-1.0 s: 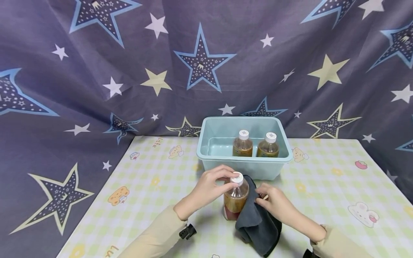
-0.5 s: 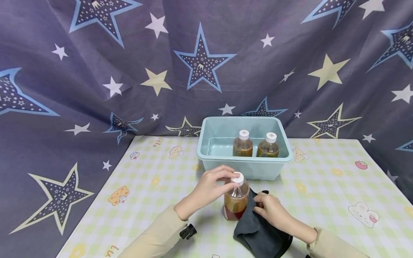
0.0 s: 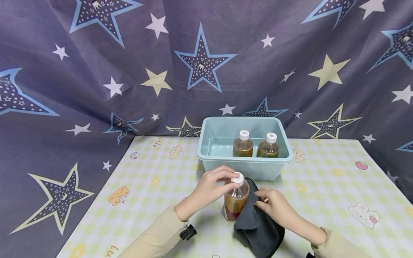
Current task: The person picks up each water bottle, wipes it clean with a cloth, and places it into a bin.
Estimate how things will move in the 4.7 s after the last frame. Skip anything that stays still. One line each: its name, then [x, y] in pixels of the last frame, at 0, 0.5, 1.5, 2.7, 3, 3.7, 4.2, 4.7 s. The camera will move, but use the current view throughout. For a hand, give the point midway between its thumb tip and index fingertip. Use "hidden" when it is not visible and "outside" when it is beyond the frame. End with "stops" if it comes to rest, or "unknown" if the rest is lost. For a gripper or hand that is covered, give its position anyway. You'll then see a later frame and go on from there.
dark gray cloth: [259, 222] [257, 213] [263, 229] [256, 216] [259, 222] [262, 232] [264, 228] [269, 223]
right hand: [248, 199] [249, 190] [249, 206] [249, 194] [247, 198] [247, 208] [252, 204] [263, 201]

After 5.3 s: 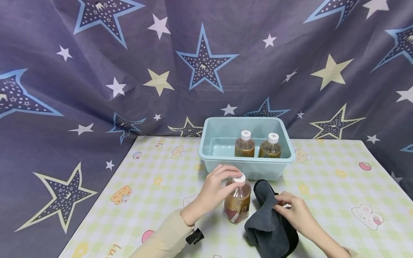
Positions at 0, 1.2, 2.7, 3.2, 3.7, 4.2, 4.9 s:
dark gray cloth: [271, 223] [266, 214] [267, 229] [265, 226] [260, 215] [260, 218] [264, 231]
right hand: [265, 201] [263, 193] [251, 204] [251, 200] [252, 192] [252, 196] [250, 207]

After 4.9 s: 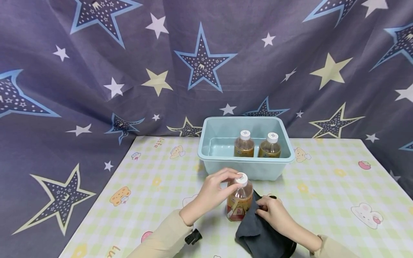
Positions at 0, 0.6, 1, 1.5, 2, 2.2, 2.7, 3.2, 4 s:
amber drink bottle with white cap: [239, 199] [239, 198] [237, 198] [237, 198] [239, 198] [239, 198] [239, 198] [240, 199] [230, 192]
dark gray cloth: [264, 231] [260, 222] [259, 214] [257, 215] [262, 224] [262, 227] [263, 232] [264, 230] [268, 219]
left hand: [237, 180] [237, 181] [236, 181] [236, 181] [236, 181] [236, 181] [236, 181] [237, 182] [225, 170]
right hand: [249, 208] [251, 198] [251, 192] [251, 193] [250, 199] [250, 202] [249, 206] [250, 205] [263, 199]

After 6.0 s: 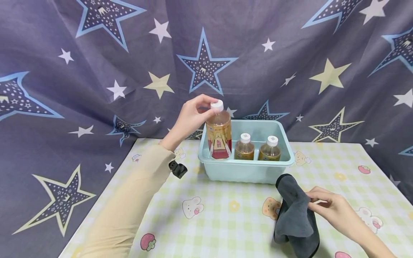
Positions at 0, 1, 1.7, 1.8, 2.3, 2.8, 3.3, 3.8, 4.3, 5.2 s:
amber drink bottle with white cap: [219, 132] [223, 142] [223, 148] stops
dark gray cloth: [296, 217] [298, 217] [296, 217] [296, 217] [296, 217] [296, 217] [296, 217] [298, 216] [312, 214] [302, 218]
left hand: [213, 106] [219, 124] [219, 134] [219, 135] [218, 138] [218, 140] [218, 139] [217, 138] [217, 138] [201, 143]
right hand: [296, 201] [296, 200] [295, 201] [295, 201] [296, 201] [296, 200] [295, 200] [298, 199] [309, 196] [293, 198]

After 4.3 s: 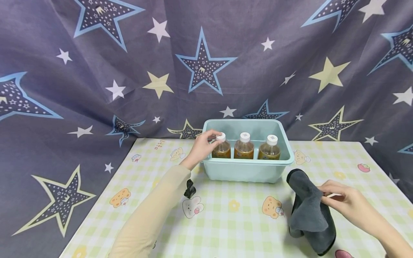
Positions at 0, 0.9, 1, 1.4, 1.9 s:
dark gray cloth: [311, 213] [301, 217] [298, 218] [289, 220] [283, 224]
left hand: [217, 138] [200, 143] [199, 144] [192, 153] [188, 163]
right hand: [308, 195] [293, 198] [289, 198] [276, 199] [263, 204]

